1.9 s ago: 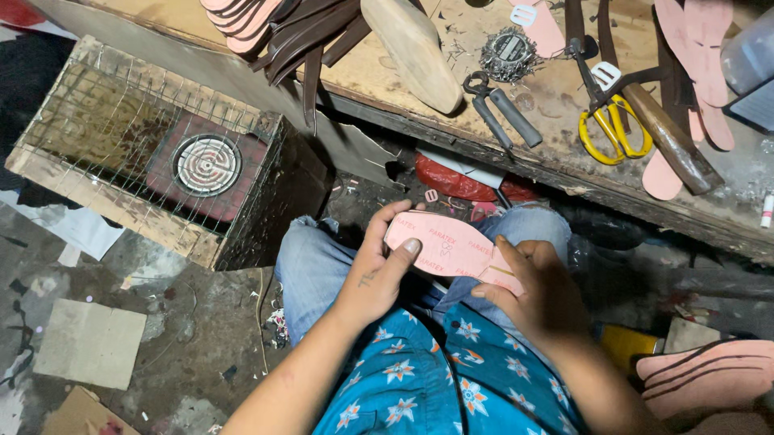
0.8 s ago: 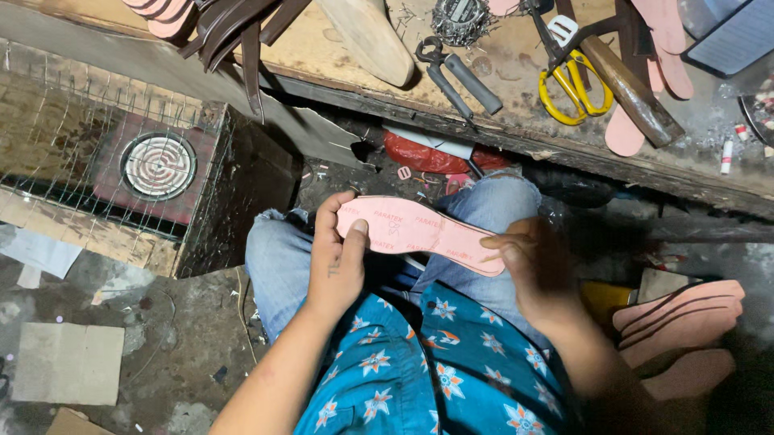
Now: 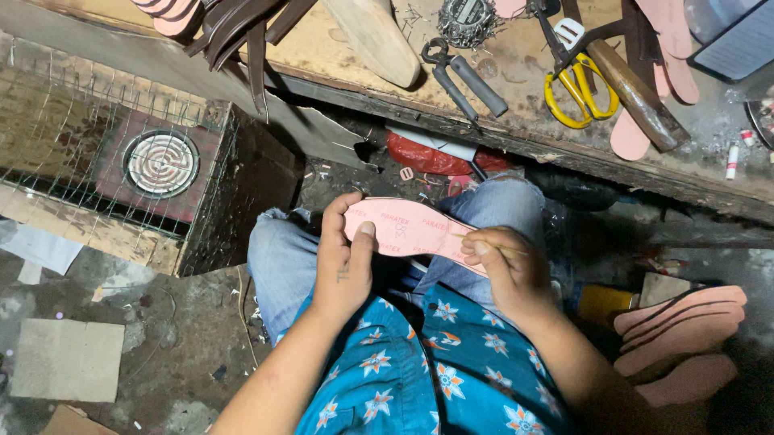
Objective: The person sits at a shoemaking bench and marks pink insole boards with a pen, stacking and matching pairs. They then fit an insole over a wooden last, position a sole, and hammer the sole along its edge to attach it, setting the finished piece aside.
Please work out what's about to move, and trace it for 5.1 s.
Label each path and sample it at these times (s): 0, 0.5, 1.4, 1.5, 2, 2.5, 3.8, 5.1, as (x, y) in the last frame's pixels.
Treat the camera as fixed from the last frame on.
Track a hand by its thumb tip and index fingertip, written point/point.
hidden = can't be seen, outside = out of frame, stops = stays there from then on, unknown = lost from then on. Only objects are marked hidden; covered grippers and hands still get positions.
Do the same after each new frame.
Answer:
pink insole template marked 35: (422, 232) (424, 232) (448, 240) (447, 238) (744, 320) (712, 383) (427, 235) (422, 233)
pink insole board: (427, 232) (428, 232) (443, 243) (443, 241) (691, 318) (659, 397) (689, 385) (689, 385)
pink insole board: hidden hidden hidden hidden (402, 235) (398, 238) (426, 239) (425, 232)
left hand: (371, 227)/(359, 197) (373, 230)/(363, 200) (419, 272)/(406, 197) (417, 268)/(404, 194) (355, 238)/(343, 180) (344, 230)/(333, 185) (384, 233)/(372, 188) (365, 229)/(356, 194)
right hand: (478, 245)/(465, 242) (471, 246)/(464, 242) (463, 278)/(491, 237) (461, 279)/(491, 241) (660, 315)/(657, 325) (687, 313)/(675, 320) (455, 278)/(471, 228) (472, 282)/(490, 235)

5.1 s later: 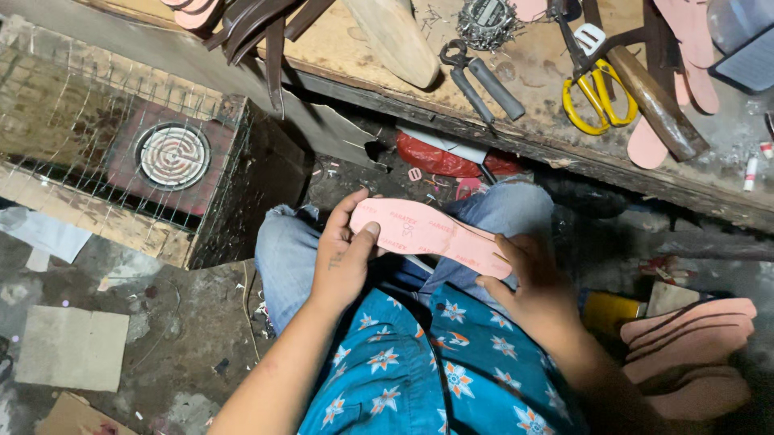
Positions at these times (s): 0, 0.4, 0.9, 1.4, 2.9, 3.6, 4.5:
pink insole template marked 35: (431, 234) (429, 235) (425, 233) (426, 233) (457, 249) (513, 288) (696, 399)
thin yellow pen: (502, 257) (513, 256) (480, 253) (482, 254) hidden hidden hidden
pink insole board: (434, 233) (439, 233) (437, 234) (437, 233) (493, 256) (586, 302) (676, 412)
pink insole board: hidden hidden hidden hidden (443, 256) (463, 267) (408, 242)
left hand: (374, 228)/(366, 193) (373, 227)/(363, 196) (375, 229)/(363, 197) (375, 230)/(365, 198) (429, 280)/(424, 206) (445, 309)/(456, 236) (347, 239)/(342, 194)
right hand: (479, 285)/(500, 239) (492, 271)/(502, 248) (472, 256)/(463, 250) (469, 256)/(462, 252) (472, 288)/(495, 245) (517, 322)/(565, 296) (664, 318)/(673, 326)

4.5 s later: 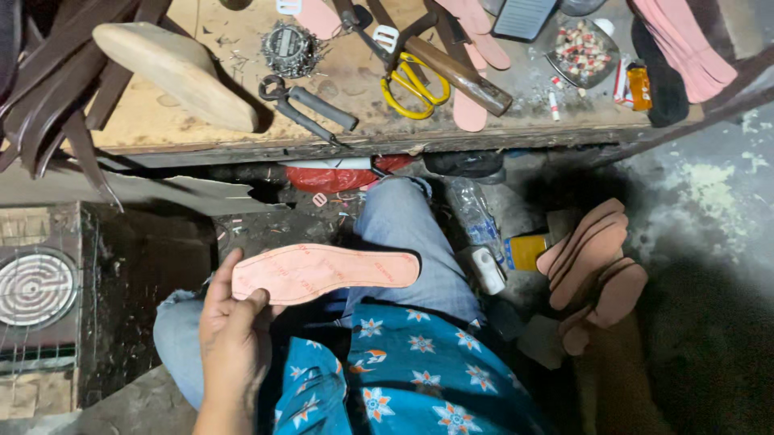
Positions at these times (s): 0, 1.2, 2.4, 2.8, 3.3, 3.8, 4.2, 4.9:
pink insole template marked 35: (619, 294) (543, 198) (347, 254) (347, 257) stops
pink insole board: (593, 318) (602, 297) stops
pink insole board: (324, 271) (334, 268) (309, 276) (311, 276) (312, 274) (320, 271) (326, 267) (326, 267)
left hand: (261, 294)/(240, 252) (259, 280)/(270, 249) (297, 274)/(285, 240) (298, 277)/(288, 243) (298, 279)/(288, 247) (293, 279)/(285, 256) stops
right hand: (571, 238)/(581, 241) (528, 251)/(541, 234) (399, 272)/(388, 232) (398, 276)/(389, 235) (398, 279)/(389, 237) (406, 269)/(399, 243) (406, 255)/(398, 254) (391, 262)/(381, 261)

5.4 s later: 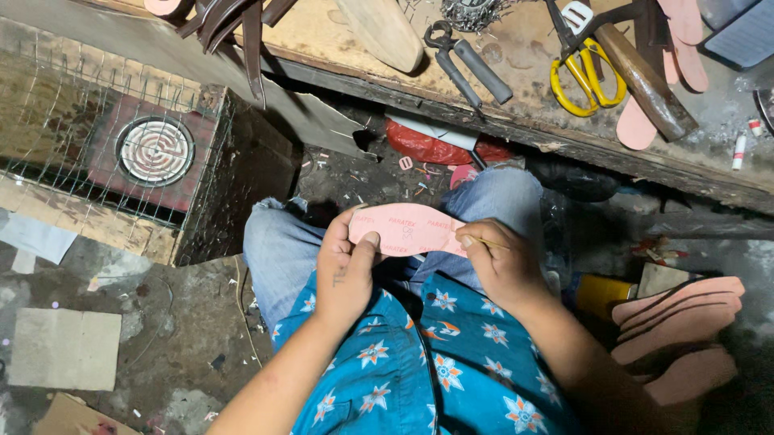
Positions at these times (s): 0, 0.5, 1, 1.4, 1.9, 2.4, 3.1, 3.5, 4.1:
pink insole template marked 35: (423, 231) (423, 232) (623, 241) (687, 379) hidden hidden (643, 85) outside outside
pink insole board: (423, 232) (427, 234) (638, 249) (664, 387) (695, 384) (695, 384) hidden hidden hidden
left hand: (373, 235)/(369, 209) (364, 232)/(360, 205) (329, 216)/(319, 182) (274, 214)/(262, 196) (284, 218)/(272, 201) (286, 221)/(274, 202) (288, 216)/(279, 201) (292, 214)/(285, 203) (294, 213)/(289, 203)
right hand: (469, 238)/(462, 234) (487, 241)/(475, 232) (572, 286)/(599, 275) (623, 327)/(646, 336) (650, 310)/(677, 320) (657, 301)/(684, 310) (626, 159)/(670, 128) (599, 9)/(643, 6) outside/(657, 9)

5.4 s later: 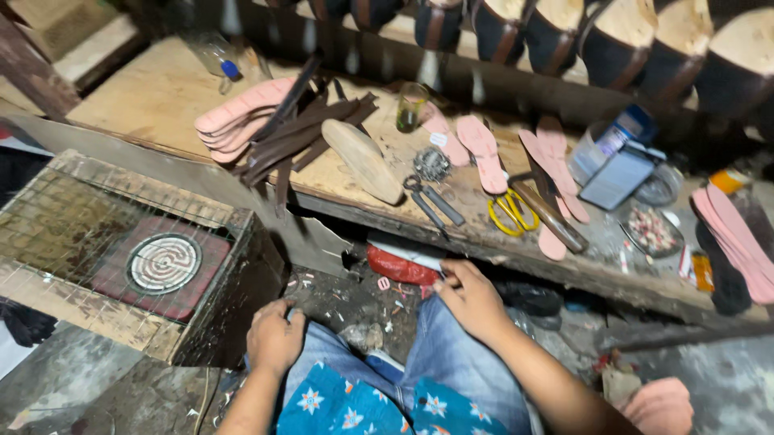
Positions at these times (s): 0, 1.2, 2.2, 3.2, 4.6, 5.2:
wooden shoe last: (363, 161) (380, 331) (350, 341) (391, 350) (384, 333) (374, 326)
pink insole board with brown underside: hidden hidden (640, 416) (602, 394) (456, 319) (423, 335)
left hand: (298, 312)/(291, 305) (293, 328)/(329, 308) (295, 338)/(293, 330) (345, 373)/(338, 348) (345, 332)/(345, 314) (354, 365)/(348, 313)
right hand: (439, 286)/(444, 266) (456, 329)/(446, 307) (607, 408)/(643, 417) (599, 378)/(599, 373) (474, 313)/(467, 292) (448, 323)/(456, 310)

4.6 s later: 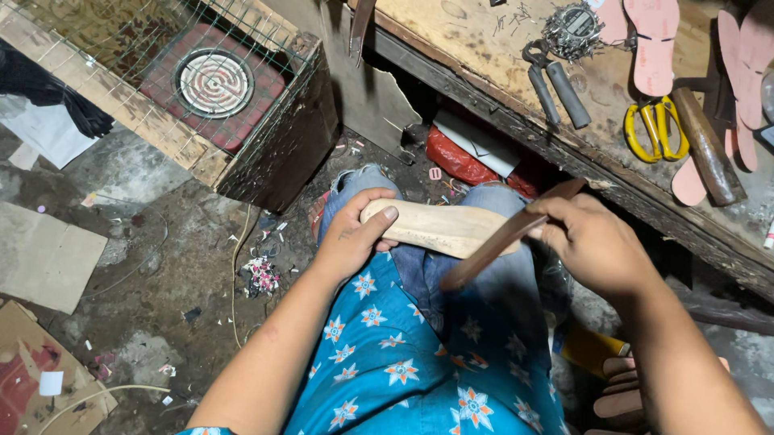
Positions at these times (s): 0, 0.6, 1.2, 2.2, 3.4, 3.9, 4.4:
wooden shoe last: (438, 227) (435, 220) (446, 220) (440, 218) (397, 221) (404, 220) (439, 222)
pink insole board with brown underside: (513, 234) (470, 240) (460, 226) (444, 229) (397, 239) (405, 238) (443, 226)
left hand: (391, 213)/(395, 194) (393, 247)/(398, 195) (395, 243)/(401, 193) (389, 226)/(389, 203) (326, 247)/(325, 220) (336, 241)/(336, 216) (393, 214)/(389, 198)
right hand: (536, 234)/(536, 211) (503, 236)/(515, 225) (426, 252)/(429, 199) (435, 254)/(443, 200) (471, 250)/(483, 242) (485, 241)/(494, 233) (462, 243)/(467, 199)

